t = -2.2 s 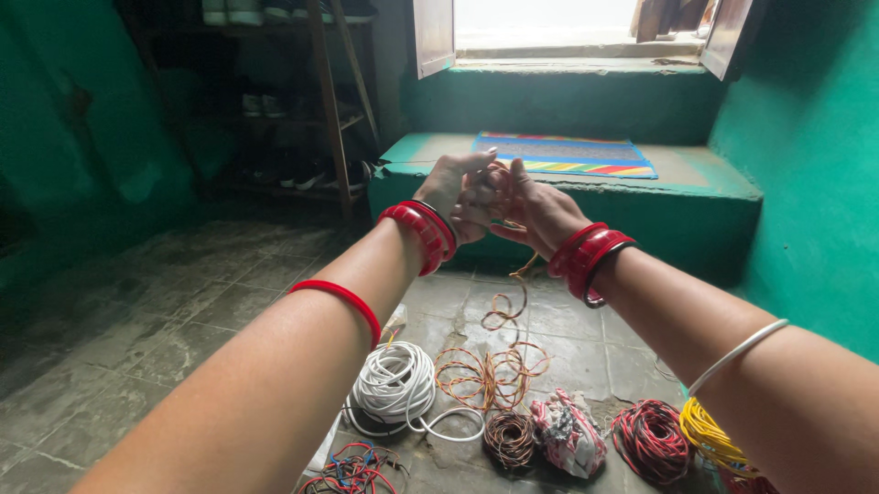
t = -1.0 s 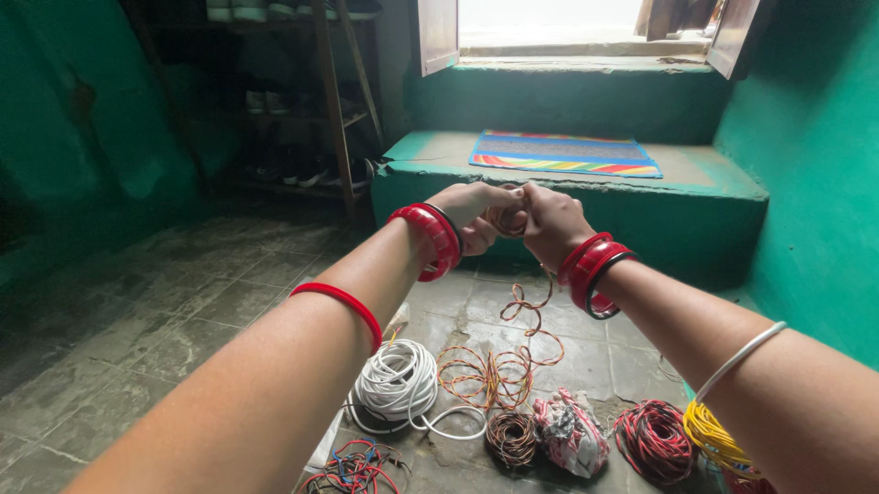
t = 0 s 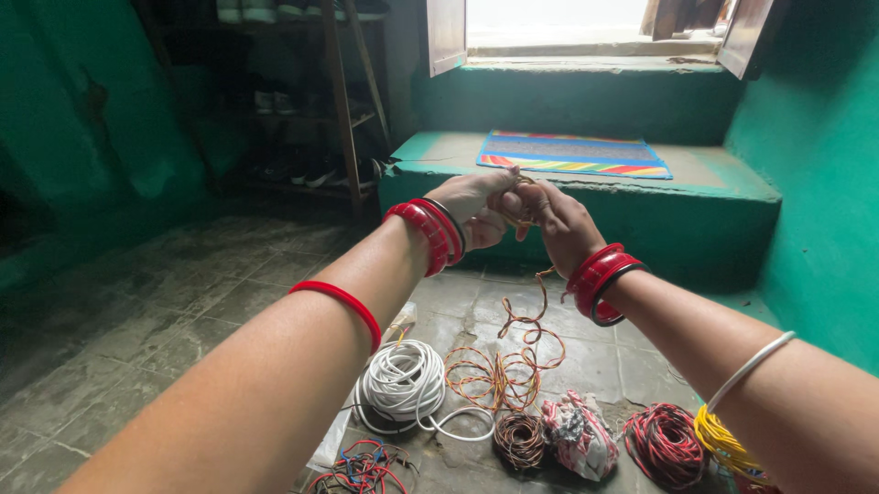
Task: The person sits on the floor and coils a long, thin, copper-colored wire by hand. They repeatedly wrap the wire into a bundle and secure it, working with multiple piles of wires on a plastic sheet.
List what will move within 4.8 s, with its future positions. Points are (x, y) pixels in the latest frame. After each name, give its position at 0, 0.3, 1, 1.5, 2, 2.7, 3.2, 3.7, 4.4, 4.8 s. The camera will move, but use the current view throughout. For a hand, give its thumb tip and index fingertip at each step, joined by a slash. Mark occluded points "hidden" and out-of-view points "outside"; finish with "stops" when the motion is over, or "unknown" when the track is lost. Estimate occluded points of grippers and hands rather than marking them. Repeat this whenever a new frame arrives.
copper-colored twisted wire: (515, 200) (522, 194) (483, 166) (475, 165) (473, 203) (480, 244) (533, 256) (527, 233) (502, 186) (498, 175)
left hand: (516, 167)/(523, 193) (516, 167)/(529, 179) (500, 152)/(499, 162) (504, 175)/(492, 175) (486, 216)/(475, 219) (492, 240)/(481, 253) (544, 247)/(525, 276) (518, 198)/(522, 217) (510, 174)/(515, 190) (521, 182)/(511, 178)
right hand: (528, 187)/(510, 195) (546, 185)/(524, 182) (485, 226)/(471, 216) (457, 253)/(462, 248) (471, 278)/(474, 261) (516, 254)/(494, 261) (551, 225)/(548, 232) (524, 218)/(518, 212) (499, 224)/(492, 233) (485, 223)/(479, 230)

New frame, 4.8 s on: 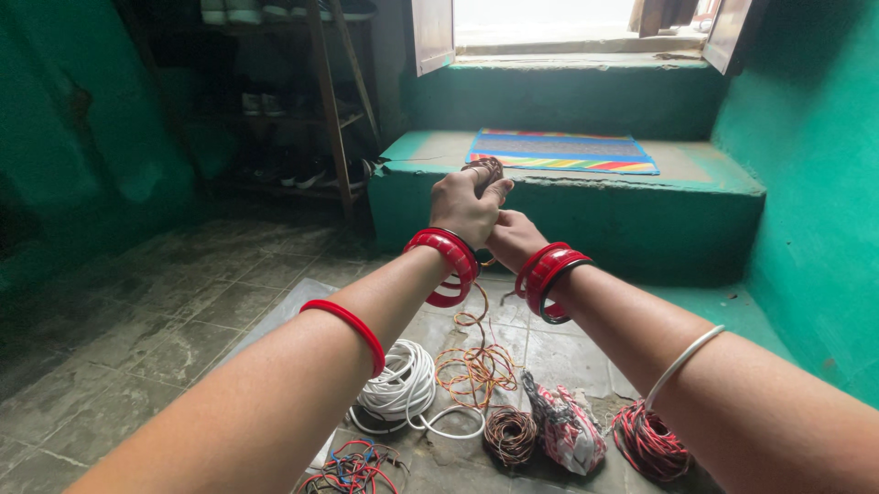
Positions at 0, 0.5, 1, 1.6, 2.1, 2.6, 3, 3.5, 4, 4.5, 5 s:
copper-colored twisted wire: (485, 173) (456, 206) (470, 240) (476, 254) (469, 258) (478, 270) (434, 241) (410, 246) (390, 295) (443, 287) (439, 259)
left hand: (507, 180)/(497, 176) (470, 222)/(462, 212) (476, 237)/(468, 246) (479, 271)/(478, 262) (469, 271)/(465, 261) (468, 282)/(453, 282) (431, 251)/(416, 249) (419, 262)/(418, 253) (407, 281)/(401, 295) (460, 267)/(451, 281) (453, 235)/(447, 249)
right hand: (473, 221)/(468, 228) (463, 248)/(468, 245) (483, 247)/(489, 246) (515, 293)/(524, 266) (522, 299)/(527, 261) (532, 266)/(529, 266) (487, 314)/(494, 303) (572, 266)/(551, 262) (589, 259)/(576, 254) (538, 250)/(526, 226) (523, 269)/(536, 211)

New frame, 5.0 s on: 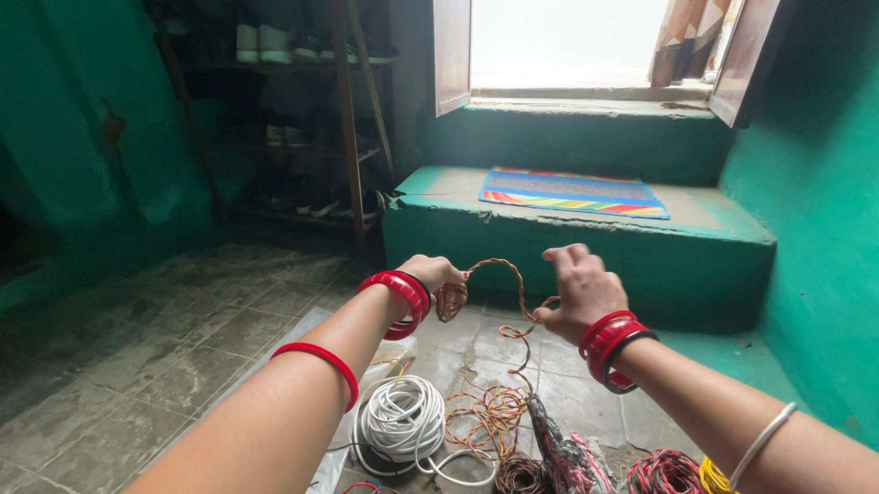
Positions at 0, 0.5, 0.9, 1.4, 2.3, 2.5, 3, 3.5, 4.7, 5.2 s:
copper-colored twisted wire: (450, 298) (485, 316) (433, 287) (411, 287) (395, 284) (402, 293) (415, 345) (438, 342) (498, 287) (465, 290)
left hand: (465, 275)/(459, 287) (504, 307)/(485, 323) (436, 287)/(427, 301) (418, 303)/(415, 296) (403, 304)/(399, 296) (410, 310)/(409, 305) (423, 338)/(418, 342) (442, 327)/(442, 333) (504, 265)/(510, 278) (451, 293)/(452, 302)
right hand: (535, 311)/(548, 255) (572, 278)/(571, 301) (556, 316)/(539, 322) (624, 357)/(626, 361) (581, 337)/(609, 374) (592, 340)/(623, 364) (608, 353)/(634, 361) (612, 353)/(645, 369) (570, 303)/(559, 232) (613, 349)/(618, 345)

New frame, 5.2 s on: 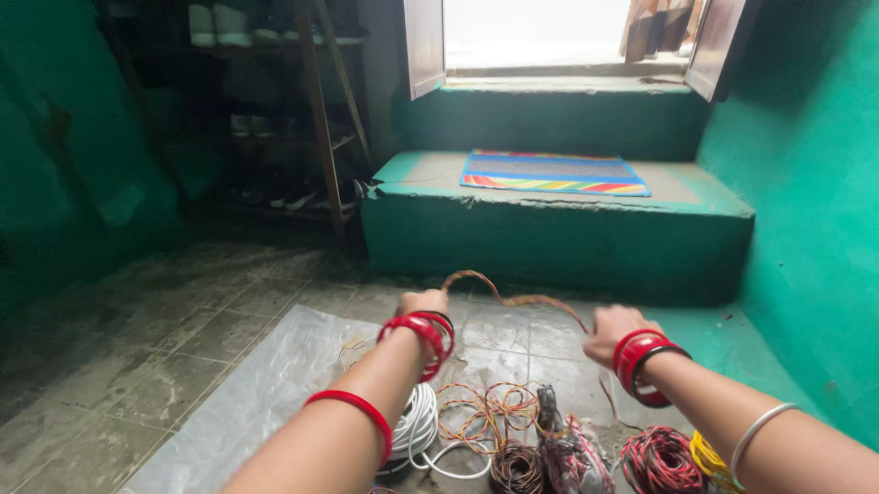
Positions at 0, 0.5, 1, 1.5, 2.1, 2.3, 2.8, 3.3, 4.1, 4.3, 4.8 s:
copper-colored twisted wire: (446, 288) (447, 302) (451, 310) (451, 309) (493, 322) (496, 323) (446, 305) (408, 305) (418, 292) (427, 296) (386, 296)
patterned pink, grey and black cloth: (571, 447) (571, 447) (571, 432) (575, 270) (510, 305) (508, 311) (532, 314) (546, 331) (515, 288) (520, 237) (543, 249)
left hand: (432, 291)/(434, 301) (448, 302)/(450, 314) (448, 309)/(447, 321) (446, 313)/(438, 323) (497, 315)/(498, 325) (496, 305)/(499, 312) (436, 283)/(442, 290) (395, 284)/(405, 289) (412, 277)/(420, 286) (426, 295)/(412, 307) (392, 293)/(385, 309)
right hand: (596, 340)/(601, 335) (628, 346)/(621, 353) (593, 473)/(600, 439) (618, 282)/(633, 277) (494, 282)/(488, 278) (509, 293)/(507, 290) (524, 292)/(517, 304) (581, 291)/(592, 308) (533, 282)/(517, 319) (541, 224)/(517, 234) (556, 269)/(548, 276)

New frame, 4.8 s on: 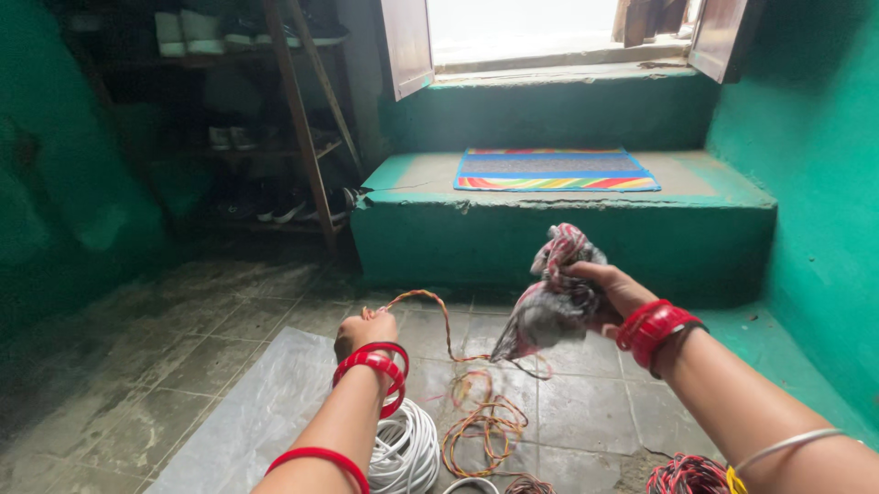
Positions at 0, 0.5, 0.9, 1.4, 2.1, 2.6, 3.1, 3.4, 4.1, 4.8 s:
copper-colored twisted wire: (376, 314) (411, 321) (470, 367) (444, 335) (470, 337) (481, 346) (453, 379) (435, 331) (431, 322) (464, 328)
patterned pink, grey and black cloth: (555, 295) (568, 272) (468, 280) (428, 296) (440, 307) (405, 316) (540, 312) (614, 302) (588, 375) (577, 478)
left hand: (382, 312)/(376, 329) (403, 321)/(391, 330) (489, 344)/(468, 311) (458, 327)/(438, 325) (451, 332)/(438, 337) (457, 324)/(444, 329) (478, 369)/(460, 375) (437, 299)/(438, 317) (421, 294)/(423, 300) (460, 296)/(462, 314)
right hand: (564, 276)/(555, 284) (575, 252)/(558, 218) (457, 254)/(445, 271) (503, 314)/(510, 315) (512, 315)/(508, 320) (513, 294)/(523, 311) (600, 238)/(583, 254) (636, 252)/(628, 267) (601, 306)/(607, 327) (496, 316)/(496, 292)

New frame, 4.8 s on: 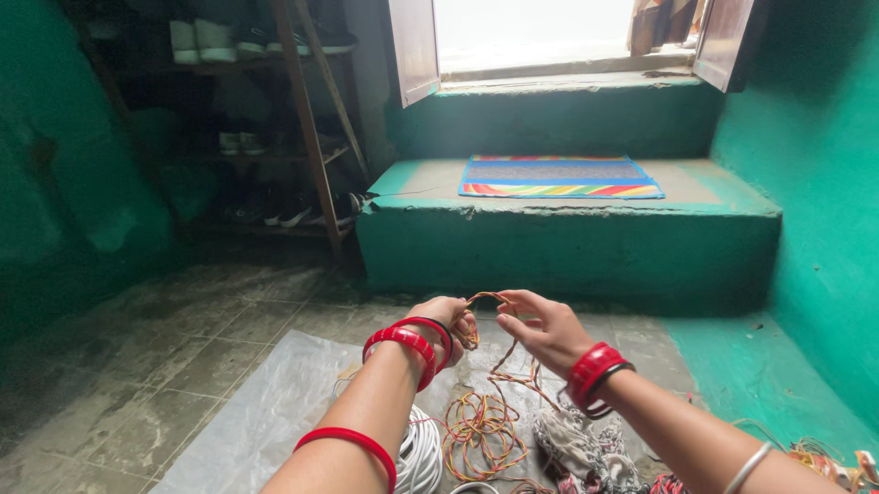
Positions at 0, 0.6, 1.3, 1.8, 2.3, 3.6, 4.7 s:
copper-colored twisted wire: (468, 329) (503, 280) (459, 268) (460, 260) (482, 314) (477, 305) (490, 295)
left hand: (465, 298)/(467, 315) (494, 265)/(495, 259) (457, 249)/(473, 255) (473, 255)/(476, 268) (463, 298)/(475, 304) (450, 284)/(459, 290) (482, 281)/(494, 272)
right hand: (500, 318)/(500, 295) (513, 266)/(495, 257) (465, 332)/(464, 322) (458, 339)/(464, 313) (504, 292)/(491, 289) (490, 286)/(478, 302) (512, 267)/(494, 291)

